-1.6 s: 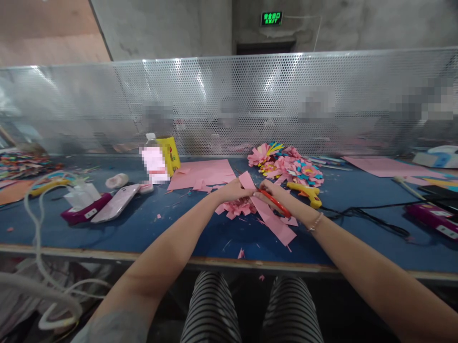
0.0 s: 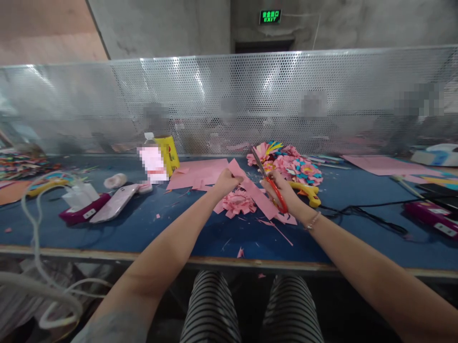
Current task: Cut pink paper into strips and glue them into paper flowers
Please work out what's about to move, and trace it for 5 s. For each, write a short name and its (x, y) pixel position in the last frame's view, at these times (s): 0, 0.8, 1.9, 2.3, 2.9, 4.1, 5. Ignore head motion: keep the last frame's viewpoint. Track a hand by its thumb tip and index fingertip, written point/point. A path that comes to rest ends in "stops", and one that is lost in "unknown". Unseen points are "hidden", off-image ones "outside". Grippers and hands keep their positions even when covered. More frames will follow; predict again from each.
red-handled scissors: hidden (265, 189) (271, 190) (272, 195) (272, 195) stops
pink paper strip: (252, 189) (243, 185) (237, 172) (242, 173) (243, 176) stops
left hand: (241, 179)/(241, 179) (239, 172)/(236, 166) (239, 163)/(234, 164) (246, 171)/(244, 172) (247, 175)/(247, 176) (251, 179)/(250, 179) (249, 176)/(248, 176)

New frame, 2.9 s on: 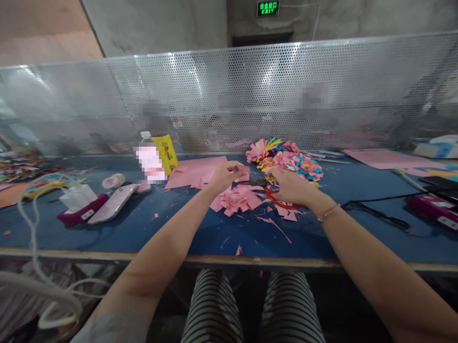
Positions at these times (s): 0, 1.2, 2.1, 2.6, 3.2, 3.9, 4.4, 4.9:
right hand: (270, 192)/(268, 177) (267, 197)/(268, 184) (268, 194)/(269, 188) (267, 195)/(269, 189) (265, 198)/(269, 192) (264, 197)/(268, 192) (264, 198)/(268, 189) (262, 198)/(267, 187)

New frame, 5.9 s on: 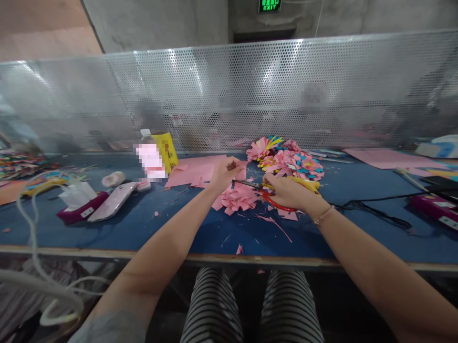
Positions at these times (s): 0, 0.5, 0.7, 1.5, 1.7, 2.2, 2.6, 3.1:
pink paper strip: (240, 171) (241, 171) (241, 171) (255, 180) (254, 178) (254, 176) (240, 168) (235, 163)
left hand: (243, 167)/(241, 168) (244, 168)/(240, 169) (244, 168)/(239, 170) (246, 176)/(252, 178) (243, 173)/(250, 174) (241, 171)/(249, 171) (240, 163)/(242, 164) (234, 158)/(233, 158)

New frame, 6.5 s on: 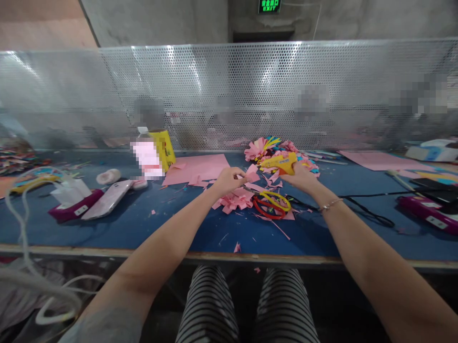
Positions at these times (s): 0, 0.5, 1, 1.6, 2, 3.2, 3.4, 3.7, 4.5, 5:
pink paper strip: (250, 174) (252, 178) (252, 179) (252, 178) (252, 178) (252, 184) (253, 185) (253, 183) (252, 177) (252, 175)
left hand: (250, 180)/(247, 181) (250, 184)/(248, 185) (249, 184)/(247, 186) (250, 184)/(247, 185) (249, 183)/(247, 185) (251, 188)/(247, 191) (252, 188)/(246, 192) (252, 187)/(247, 191) (251, 182)/(246, 183) (251, 181)/(242, 174)

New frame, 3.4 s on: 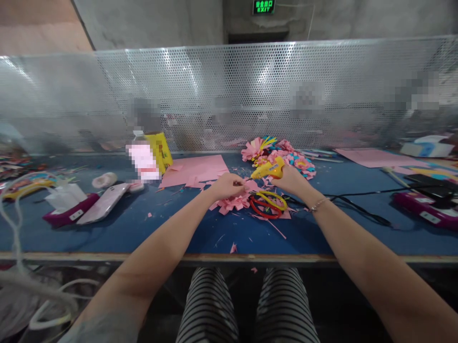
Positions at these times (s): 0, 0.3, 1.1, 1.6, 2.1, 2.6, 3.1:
pink paper strip: (249, 185) (249, 184) (249, 177) (248, 175) stops
left hand: (248, 188)/(243, 192) (249, 187)/(243, 191) (248, 182)/(242, 183) (247, 181)/(238, 175) stops

